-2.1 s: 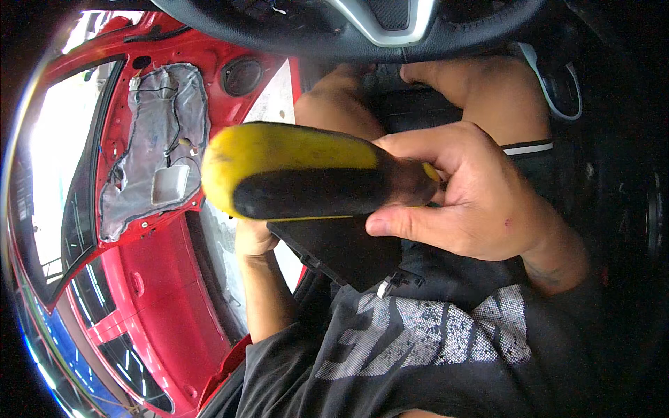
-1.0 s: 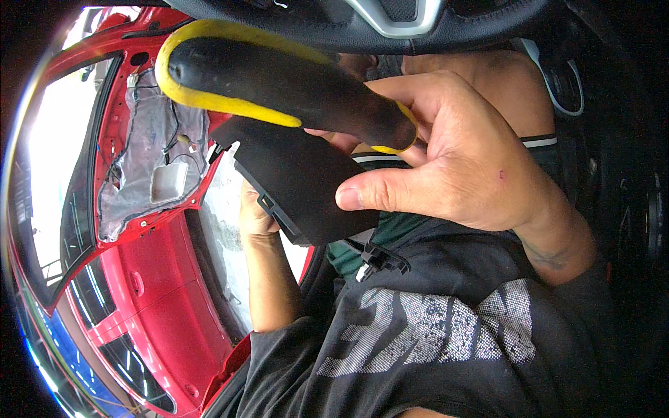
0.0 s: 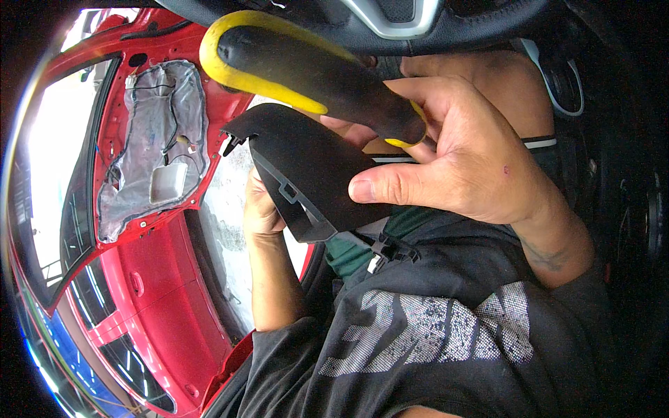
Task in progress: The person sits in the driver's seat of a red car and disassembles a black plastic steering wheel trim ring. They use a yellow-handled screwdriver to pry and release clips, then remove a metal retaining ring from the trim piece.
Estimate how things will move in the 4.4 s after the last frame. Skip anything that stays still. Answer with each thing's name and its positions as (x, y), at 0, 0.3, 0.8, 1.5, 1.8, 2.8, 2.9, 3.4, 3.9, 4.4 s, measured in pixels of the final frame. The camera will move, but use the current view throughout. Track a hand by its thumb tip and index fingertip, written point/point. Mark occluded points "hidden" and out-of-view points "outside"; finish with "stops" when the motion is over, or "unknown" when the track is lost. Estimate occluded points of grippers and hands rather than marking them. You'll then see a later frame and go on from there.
yellow and black screwdriver: (350, 92) (354, 91) (372, 82) (434, 135) (451, 141) (535, 61) (469, 27) (321, 25) (310, 65) (362, 137)
black plastic trim bezel with ring: (306, 170) (308, 170) (317, 169) (314, 162) (326, 161) (378, 162) stops
left hand: (291, 175)/(288, 149) (293, 175)/(289, 149) (296, 179)/(293, 158) (349, 153)/(352, 139) (361, 154)/(361, 143) (403, 161)/(411, 151) (404, 163)/(412, 153) (404, 164)/(414, 155) (405, 164)/(413, 154) (405, 168)/(409, 160)
right hand: (361, 200)/(329, 122) (362, 202)/(330, 125) (376, 207)/(349, 116) (460, 147)/(444, 112) (469, 155)/(462, 126) (470, 102)/(435, 67) (437, 70)/(378, 44) (304, 50)/(311, 89) (297, 25)/(308, 84) (293, 18)/(317, 73)

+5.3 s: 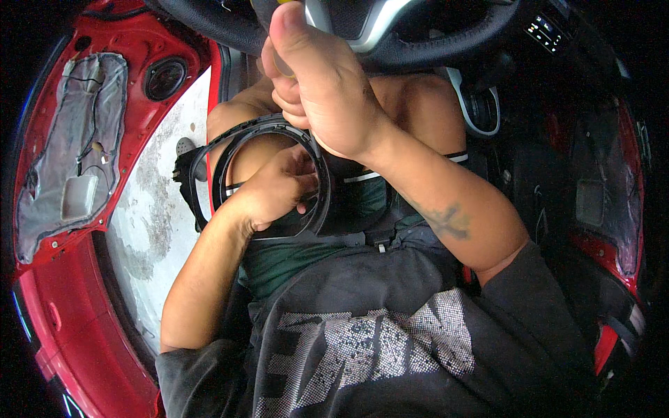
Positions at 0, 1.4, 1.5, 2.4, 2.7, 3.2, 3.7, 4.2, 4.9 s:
yellow and black screwdriver: (284, 42) (395, 53) (428, 63) (357, 307) (354, 304) (383, 299) (376, 296) (381, 301) (363, 299)
right hand: (288, 10)/(276, 77) (434, 83)/(347, 110) (467, 104)/(367, 115) (340, 325)/(353, 280) (338, 330)/(356, 277) (350, 340)/(368, 274) (341, 317)/(356, 261) (356, 325)/(366, 270) (349, 312)/(356, 267)

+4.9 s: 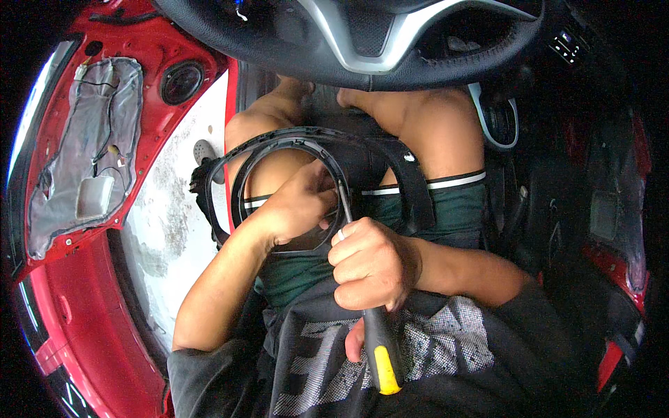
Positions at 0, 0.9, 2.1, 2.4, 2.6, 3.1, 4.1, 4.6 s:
yellow and black screwdriver: (374, 316) (444, 221) (381, 169) (433, 202) (430, 191) (471, 197) (368, 351) (342, 327)
black plastic trim bezel with ring: (314, 190) (312, 191) (322, 207) (301, 206) (291, 206) (282, 206) stops
left hand: (341, 193)/(349, 178) (355, 188)/(358, 171) (264, 164)/(286, 144) (304, 176)/(330, 168) (314, 178)/(330, 169) (320, 172)/(325, 158) (321, 169)/(326, 157) (318, 175)/(320, 159)
right hand: (361, 327)/(369, 286) (421, 192)/(438, 145) (401, 172)/(405, 136) (438, 180)/(441, 159) (439, 182)/(436, 157) (460, 178)/(461, 159) (365, 398)/(313, 320) (306, 363)/(308, 288)

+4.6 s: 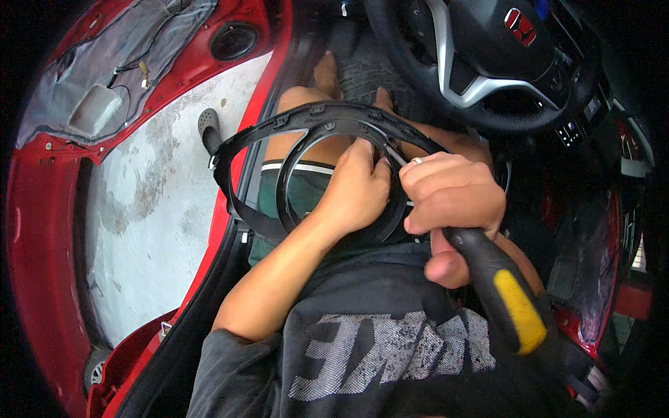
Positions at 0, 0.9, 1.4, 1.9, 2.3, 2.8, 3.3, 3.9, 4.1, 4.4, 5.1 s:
yellow and black screwdriver: (470, 242) (501, 262) (465, 255) (431, 263) (446, 260) (441, 261) (428, 244) (505, 218) (494, 227) (484, 235) (494, 247)
black plastic trim bezel with ring: (337, 176) (341, 166) (355, 170) (359, 169) (354, 169) (347, 167) (347, 170) (356, 130) (369, 113) (402, 95) (446, 115)
small metal wrench: hidden hidden hidden hidden hidden hidden hidden (319, 145) (332, 139) (319, 183) (294, 280)
left hand: (383, 159)/(385, 149) (380, 147)/(381, 142) (381, 146)/(381, 140) (382, 153)/(383, 144) (385, 157)/(390, 150) (388, 158)/(392, 151) (387, 163)/(393, 154) (395, 166)/(407, 147) (402, 193)/(413, 172) (479, 154)/(502, 156) (164, 317)/(208, 279)
right hand: (430, 284)/(419, 222) (474, 286)/(458, 242) (436, 268)/(430, 231) (427, 266)/(408, 240) (433, 259)/(421, 204) (434, 260)/(421, 207) (418, 250)/(406, 196) (464, 230)/(501, 184) (447, 250)/(488, 204) (456, 234)/(481, 218) (471, 240)/(496, 223)

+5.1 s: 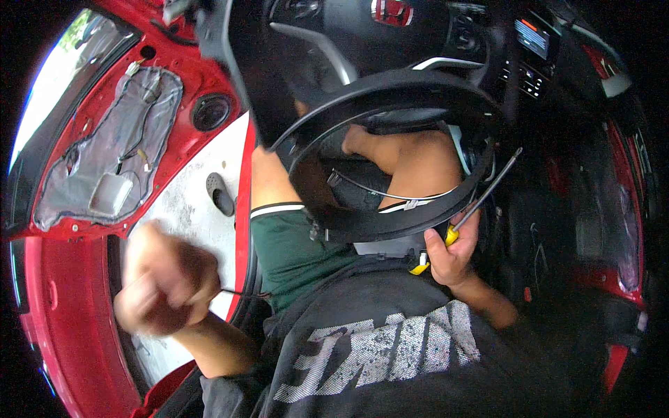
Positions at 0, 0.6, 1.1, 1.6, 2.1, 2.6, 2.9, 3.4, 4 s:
yellow and black screwdriver: (454, 231) (445, 239) (432, 243) (387, 268) (361, 308) (354, 203) (360, 215) (309, 174) (254, 165)
black plastic trim bezel with ring: (361, 131) (365, 135) (342, 141) (270, 184) (205, 225) (202, 193) (262, 200) (260, 199) (254, 213)
small metal wrench: (238, 293) (273, 289) (291, 287) stops
left hand: (145, 288)/(167, 282) (331, 253)/(335, 238) (335, 214)/(337, 205) (341, 226)/(336, 199) (211, 264)/(209, 239) (155, 229)/(164, 194) (229, 190)/(253, 196) (226, 204)/(238, 203) (229, 205)/(246, 195)
right hand: (427, 232)/(447, 207) (416, 240)/(437, 215) (402, 250)/(422, 217) (362, 291)/(379, 252) (329, 342)/(342, 304) (325, 209)/(322, 179) (354, 229)/(351, 215) (313, 183)/(277, 173) (255, 177)/(241, 174)

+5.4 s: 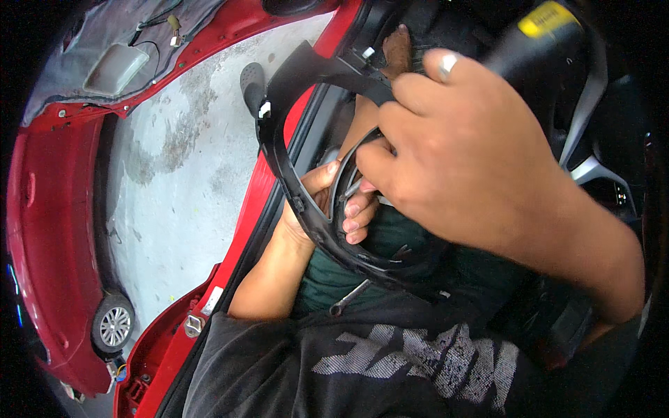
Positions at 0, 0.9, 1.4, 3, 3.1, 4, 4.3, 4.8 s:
yellow and black screwdriver: (507, 63) (462, 375) (450, 377) (470, 324) (473, 327) (508, 319) stops
black plastic trim bezel with ring: (340, 178) (402, 184) (391, 185) (394, 190) (393, 193) (392, 185) (394, 187) (384, 208)
small metal wrench: (361, 288) (361, 288) (361, 288) (361, 288) (361, 288) (413, 321) (434, 333) (434, 295)
left hand: (327, 156)/(359, 180) (353, 168)/(373, 184) (345, 194)/(360, 183) (328, 194)/(359, 172) (323, 193)/(356, 168) (325, 177)/(353, 168) (333, 196)/(358, 178) (353, 254)/(337, 239)
right hand: (400, 166)/(401, 149) (417, 291)/(408, 254) (401, 284)/(398, 245) (454, 324)/(451, 299) (460, 328)/(458, 308) (363, 328)/(364, 318) (444, 358)/(443, 345) (463, 316)/(461, 299)

